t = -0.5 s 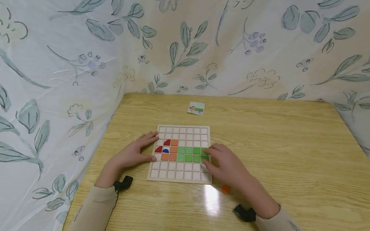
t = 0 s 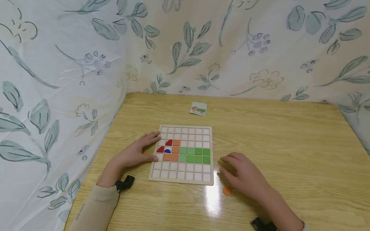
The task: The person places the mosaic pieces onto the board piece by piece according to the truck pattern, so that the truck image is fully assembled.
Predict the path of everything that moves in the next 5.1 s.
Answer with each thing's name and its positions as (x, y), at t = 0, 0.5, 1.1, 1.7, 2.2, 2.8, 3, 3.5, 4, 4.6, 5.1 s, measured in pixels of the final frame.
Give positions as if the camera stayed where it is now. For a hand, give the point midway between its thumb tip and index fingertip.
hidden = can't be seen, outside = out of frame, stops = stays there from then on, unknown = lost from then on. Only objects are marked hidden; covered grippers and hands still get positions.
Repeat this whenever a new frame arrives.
orange square tile: (232, 177) (232, 177) (232, 178) (227, 171) (216, 165) (200, 162) (195, 161) (182, 159) (171, 158) (161, 156) (157, 156)
right hand: (221, 166) (230, 177) (232, 180) (227, 173) (215, 168) (200, 166) (195, 164) (181, 162) (169, 160) (160, 157) (157, 158)

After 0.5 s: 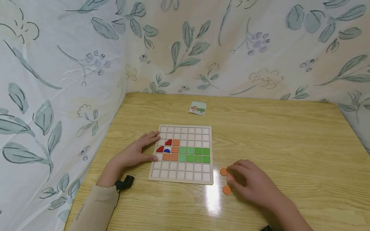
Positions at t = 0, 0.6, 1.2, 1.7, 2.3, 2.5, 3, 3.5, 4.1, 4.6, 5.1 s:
orange square tile: (231, 177) (231, 177) (227, 170) (215, 165) (200, 162) (195, 160) (181, 158) (170, 158) (160, 156) stops
right hand: (229, 176) (231, 180) (227, 173) (214, 168) (200, 165) (194, 163) (180, 161) (168, 160) (159, 157) stops

